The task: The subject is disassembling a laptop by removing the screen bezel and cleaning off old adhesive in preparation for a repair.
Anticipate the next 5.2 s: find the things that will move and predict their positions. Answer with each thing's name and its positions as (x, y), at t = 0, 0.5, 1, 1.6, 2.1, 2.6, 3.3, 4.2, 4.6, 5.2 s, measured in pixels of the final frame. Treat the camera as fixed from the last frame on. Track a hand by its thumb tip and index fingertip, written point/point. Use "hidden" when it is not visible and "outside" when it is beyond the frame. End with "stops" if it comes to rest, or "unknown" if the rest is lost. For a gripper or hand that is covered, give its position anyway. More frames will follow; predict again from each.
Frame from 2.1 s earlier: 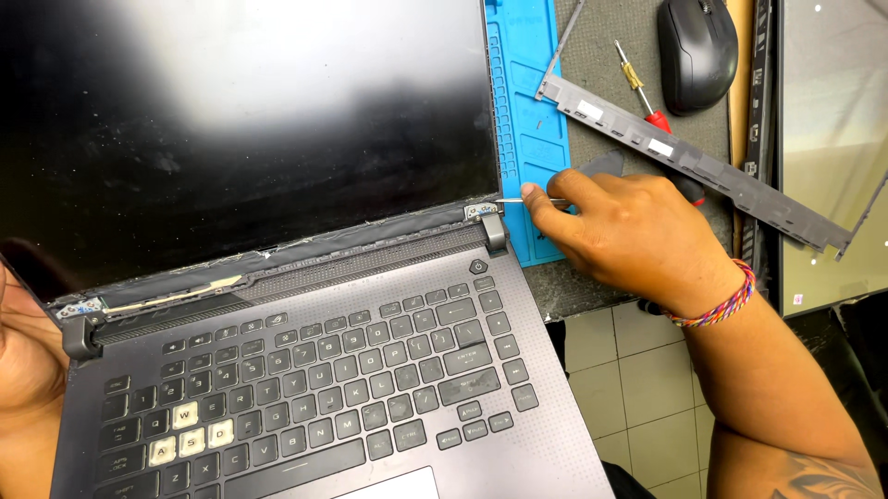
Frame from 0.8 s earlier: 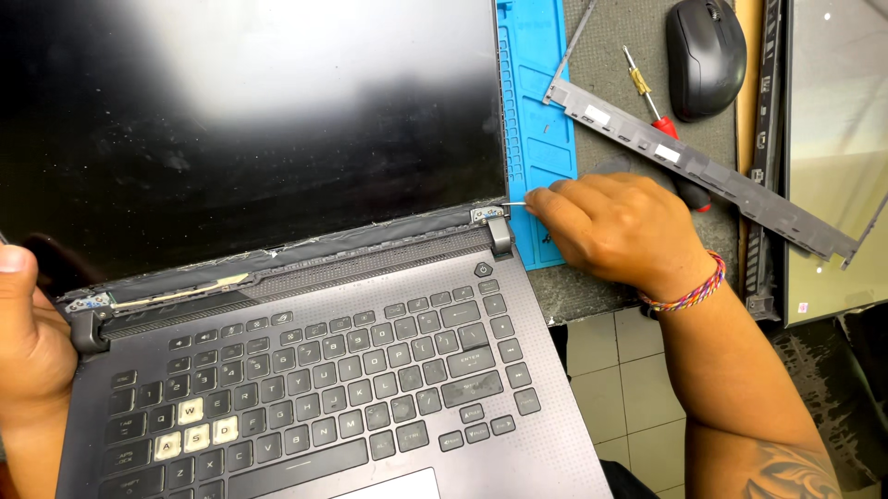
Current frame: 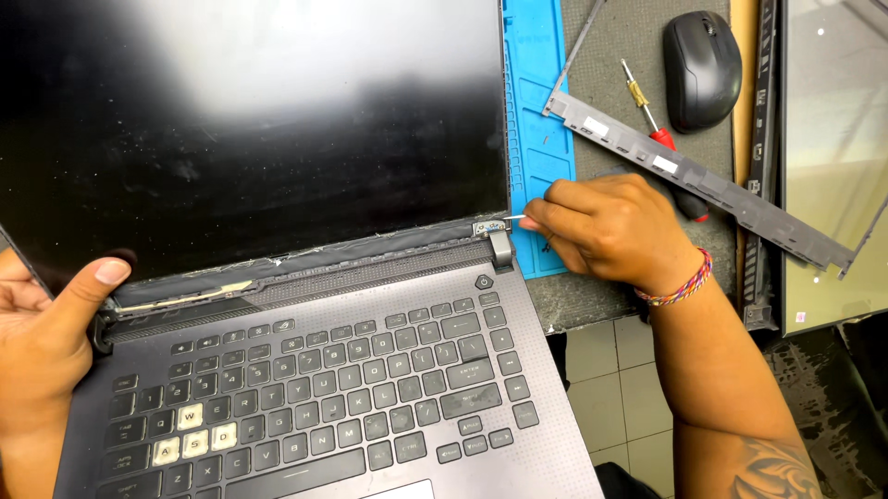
thin metal tool: (518, 218) (514, 220) (515, 236) (521, 263) (510, 228) (517, 218) (517, 218) (521, 262) (527, 299) (523, 271)
stretchy gray adhesive strip: hidden hidden (500, 232) (503, 245) (499, 225) (501, 222) (502, 221) (502, 246) (508, 264) (505, 248)
left hand: (118, 258)/(100, 252) (113, 256)/(100, 278) (102, 262)/(85, 245) (106, 258)/(89, 250) (116, 254)/(104, 256) (117, 249)/(28, 202) (119, 246)/(14, 213) stops
right hand: (529, 213)/(543, 217) (524, 215)/(530, 217) (520, 232)/(537, 233) (527, 258)/(534, 256) (548, 226)/(525, 224) (547, 211)/(531, 213) (529, 224)/(530, 212) (541, 263)/(543, 259) (548, 301)/(547, 290) (554, 272)/(539, 271)

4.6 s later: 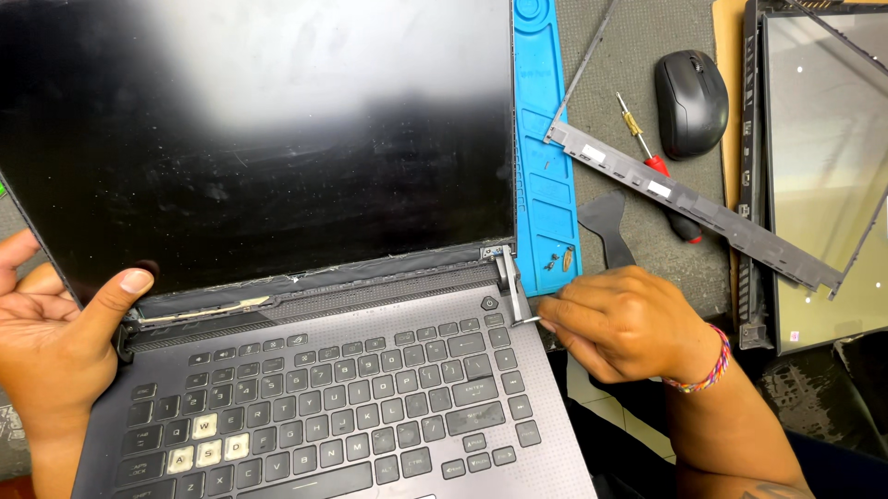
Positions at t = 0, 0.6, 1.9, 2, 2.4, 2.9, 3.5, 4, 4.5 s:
thin metal tool: (529, 320) (524, 293) (521, 247) (520, 257) (529, 292) (537, 344) (551, 364) (529, 251) (527, 241)
stretchy gray adhesive strip: (511, 286) (508, 271) (503, 248) (503, 252) (508, 272) (515, 299) (523, 313) hidden hidden
right hand: (549, 322)/(547, 312) (554, 295)/(541, 293) (559, 239)/(534, 237) (546, 252)/(533, 247) (558, 287)/(546, 291) (565, 336)/(556, 338) (562, 365)/(555, 357) (557, 251)/(540, 243) (572, 234)/(540, 234)

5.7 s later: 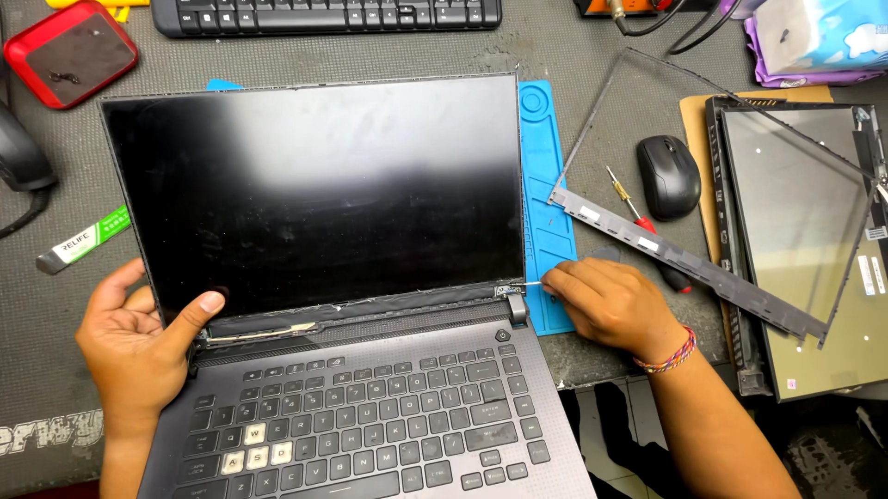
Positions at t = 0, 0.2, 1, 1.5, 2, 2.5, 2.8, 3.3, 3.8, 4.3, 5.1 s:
thin metal tool: (534, 283) (532, 299) (558, 390) (576, 443) (539, 313) (531, 300) (530, 290) (529, 288) (538, 334) (558, 407) (534, 298)
stretchy gray adhesive strip: hidden (516, 295) (532, 344) (541, 374) (520, 304) (515, 297) (512, 289) (515, 288) (521, 313) (533, 351) (520, 295)
right hand: (556, 282)/(551, 281) (549, 296)/(549, 293) (574, 390)/(572, 385) (594, 442)/(590, 436) (571, 303)/(555, 311) (552, 293)/(540, 294) (545, 295)/(542, 284) (547, 290)/(538, 283) (555, 337)/(566, 343) (577, 408)/(600, 415) (568, 298)/(543, 292)

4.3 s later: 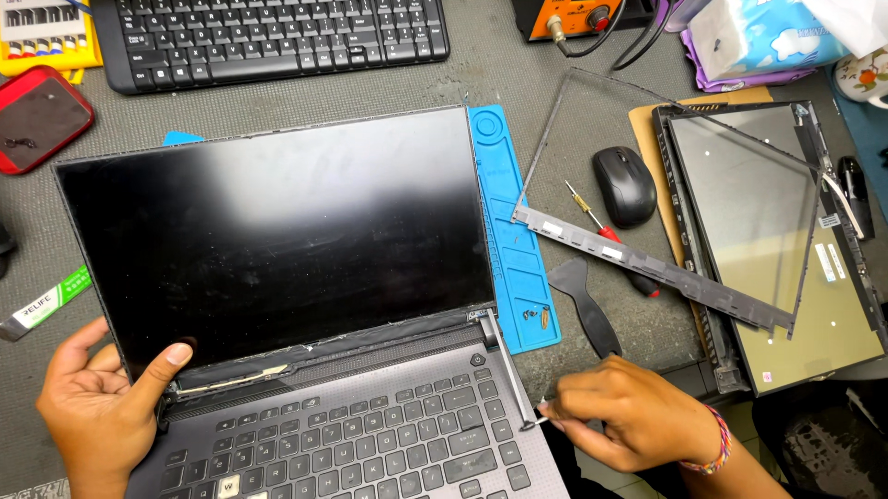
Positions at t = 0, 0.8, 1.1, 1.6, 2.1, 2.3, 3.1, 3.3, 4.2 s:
thin metal tool: (538, 421) (506, 316) (505, 309) (503, 320) (526, 384) (536, 412) (542, 407) (522, 359) (502, 312)
stretchy gray adhesive strip: (509, 369) (492, 314) (491, 309) (490, 316) (501, 350) (507, 366) (511, 371) (498, 340) hidden
left hand: (179, 349)/(115, 324) (179, 347)/(114, 322) (181, 348)/(116, 323) (181, 349)/(116, 323) (180, 348)/(117, 320) (181, 349)/(118, 321) (169, 352)/(103, 310) (169, 348)/(55, 284) (470, 317)/(474, 317)
right hand: (556, 420)/(579, 425) (538, 312)/(513, 309) (525, 311)/(514, 305) (516, 320)/(514, 313) (547, 388)/(540, 376) (553, 413)/(551, 404) (556, 411)/(545, 398) (538, 369)/(538, 355) (510, 310)/(518, 313)

